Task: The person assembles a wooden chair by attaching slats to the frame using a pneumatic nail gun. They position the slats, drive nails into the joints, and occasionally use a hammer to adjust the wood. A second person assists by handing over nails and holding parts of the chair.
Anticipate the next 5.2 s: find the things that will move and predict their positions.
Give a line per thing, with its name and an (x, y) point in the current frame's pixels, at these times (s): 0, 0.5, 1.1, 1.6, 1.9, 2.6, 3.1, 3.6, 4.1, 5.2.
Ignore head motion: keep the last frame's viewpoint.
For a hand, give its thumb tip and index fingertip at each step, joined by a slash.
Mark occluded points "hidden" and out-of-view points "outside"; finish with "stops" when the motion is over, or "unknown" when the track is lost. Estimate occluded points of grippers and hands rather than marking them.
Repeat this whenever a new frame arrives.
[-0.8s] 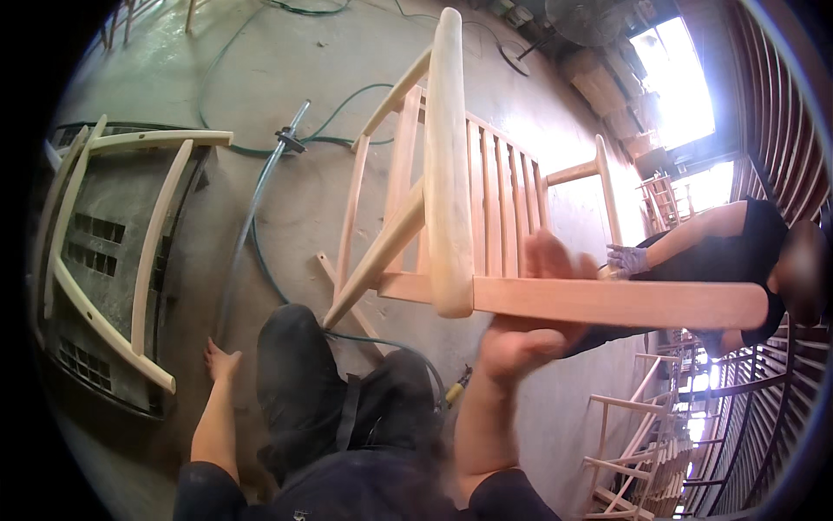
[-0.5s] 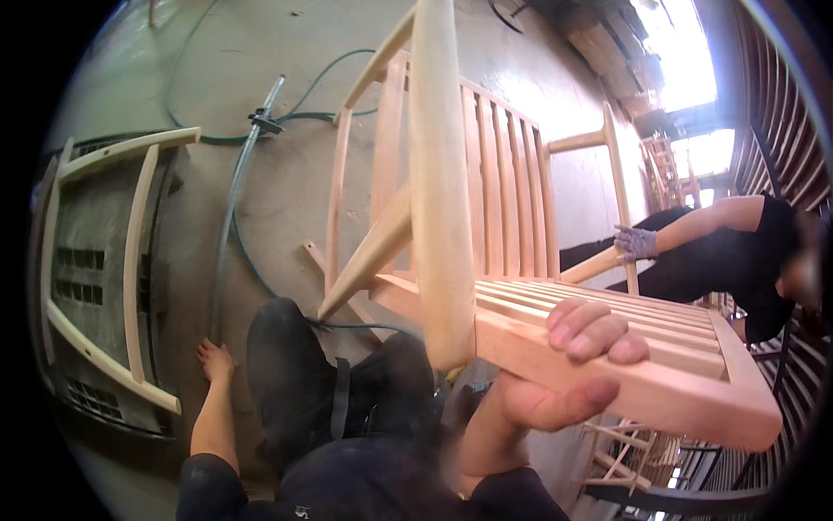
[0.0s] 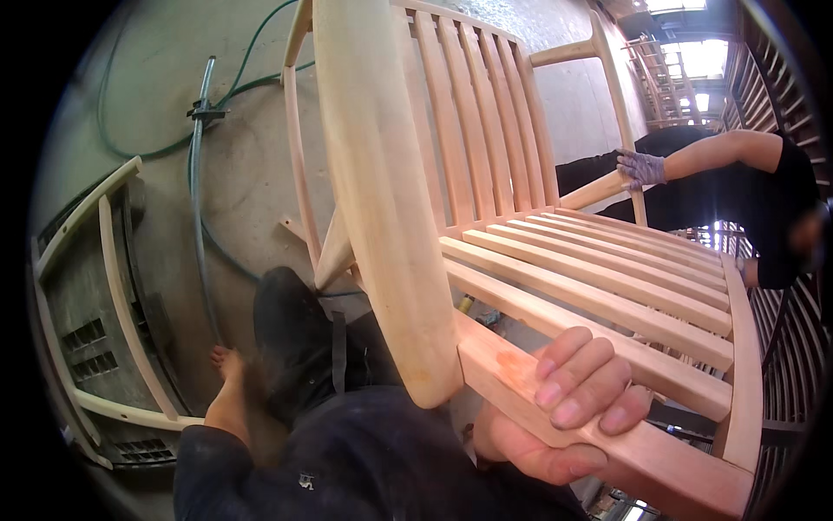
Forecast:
long metal pipe clamp: (198, 221) (180, 259) (120, 479) (88, 84) outside (558, 72) (545, 109) (525, 157) (506, 159) (510, 145)
left hand: (233, 349)/(215, 345) (232, 337)/(231, 347) (198, 436)/(191, 433) (205, 451)/(179, 446) (186, 394)/(164, 381) (474, 142)/(452, 133) (484, 180)/(458, 156) (471, 237)/(447, 198) (450, 281)/(449, 226) (111, 349)/(64, 228)
right hand: (576, 476)/(617, 412) (581, 439)/(597, 398) (537, 355)/(579, 298) (528, 362)/(559, 352) (530, 414)/(562, 378) (461, 403)/(528, 384) (474, 404)/(546, 377) (543, 443)/(567, 386) (600, 355)/(546, 266) (562, 235)/(508, 222)

